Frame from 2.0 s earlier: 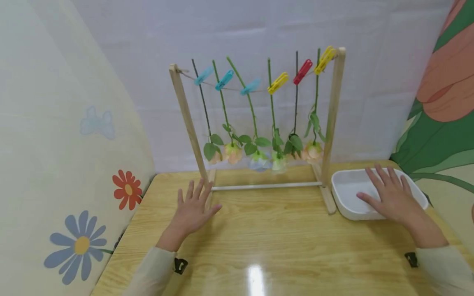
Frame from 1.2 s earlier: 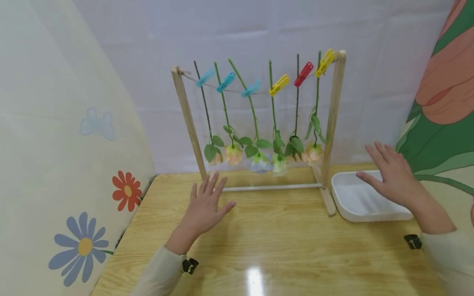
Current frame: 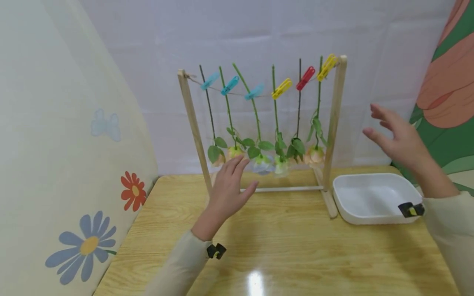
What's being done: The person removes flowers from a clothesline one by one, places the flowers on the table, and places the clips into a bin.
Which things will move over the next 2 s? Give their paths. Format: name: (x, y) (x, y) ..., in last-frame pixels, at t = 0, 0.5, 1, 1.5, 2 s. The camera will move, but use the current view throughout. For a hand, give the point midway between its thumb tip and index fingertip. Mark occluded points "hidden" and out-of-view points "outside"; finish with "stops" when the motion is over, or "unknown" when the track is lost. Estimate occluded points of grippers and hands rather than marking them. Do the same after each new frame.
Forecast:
left hand: (238, 170) (246, 162) (256, 153) (271, 136) (286, 122)
right hand: (349, 117) (349, 100) (347, 89) (341, 75) (332, 62)

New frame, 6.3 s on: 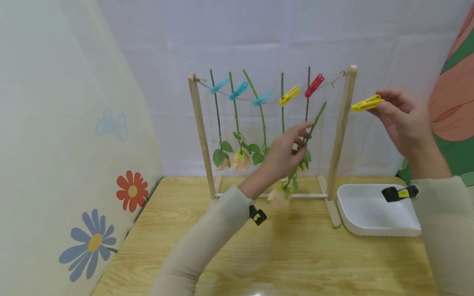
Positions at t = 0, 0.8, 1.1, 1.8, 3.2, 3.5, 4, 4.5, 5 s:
yellow clothespin: (367, 104) (364, 143) (364, 151) (364, 167) (365, 183) (366, 185) (368, 189) (368, 191) (373, 195)
peach rose with green stem: (299, 158) (284, 164) (277, 172) (263, 188) (259, 203) (259, 205) (260, 207) (261, 210) (261, 211)
left hand: (293, 136) (277, 159) (273, 167) (271, 180) (271, 197) (271, 198) (272, 201) (274, 206) (274, 207)
right hand: (357, 101) (356, 143) (356, 152) (355, 167) (357, 181) (357, 184) stops

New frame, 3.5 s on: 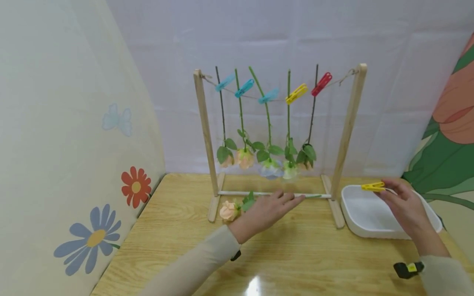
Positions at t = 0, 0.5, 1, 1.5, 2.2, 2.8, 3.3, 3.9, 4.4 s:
yellow clothespin: (373, 187) (375, 190) (375, 193) (379, 197) (357, 212) stops
peach rose with green stem: (263, 205) (263, 206) (265, 209) (264, 210) (264, 213) stops
left hand: (275, 198) (275, 201) (277, 205) (277, 207) (277, 209) (278, 200) (280, 191) (280, 176) (281, 163)
right hand: (363, 186) (365, 189) (364, 189) (361, 189) (357, 185) (354, 176) (350, 166) (349, 154) (350, 140)

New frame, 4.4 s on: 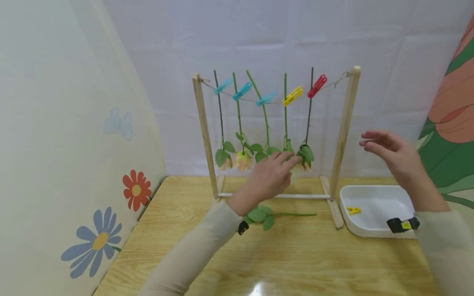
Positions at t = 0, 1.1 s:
left hand: (279, 164) (287, 127)
right hand: (346, 140) (333, 99)

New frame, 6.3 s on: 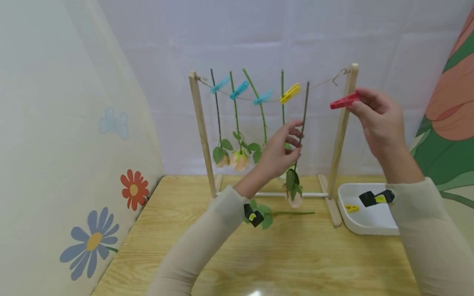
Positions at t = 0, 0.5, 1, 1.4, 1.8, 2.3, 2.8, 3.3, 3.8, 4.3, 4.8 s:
red clothespin: (344, 102) (352, 118) (359, 132) (368, 141) (371, 149) (374, 156) (374, 162) (376, 174) (380, 187) (382, 194) (382, 201)
peach rose with dark stem: (298, 155) (286, 166) (282, 179) (277, 191) (272, 203) (266, 210) (261, 217) (260, 220) (260, 222) (260, 224) (259, 227)
left hand: (286, 136) (280, 150) (278, 168) (275, 181) (272, 195) (270, 205) (268, 214) (266, 219) (265, 223) stops
right hand: (334, 98) (342, 114) (350, 129) (358, 138) (364, 145) (367, 152) (369, 159) (369, 171) (366, 178) (365, 185) (364, 194)

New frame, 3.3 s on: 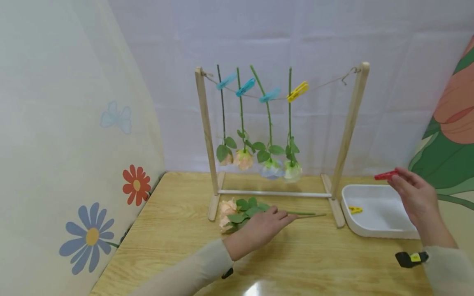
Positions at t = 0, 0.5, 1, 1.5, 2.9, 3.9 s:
red clothespin: (386, 175) (389, 188) (389, 195) (388, 202) (384, 215) (384, 215)
left hand: (270, 219) (269, 222) (271, 224) (270, 224) (268, 193) (268, 165)
right hand: (376, 171) (372, 178) (370, 186) (369, 194) (351, 168) (342, 139)

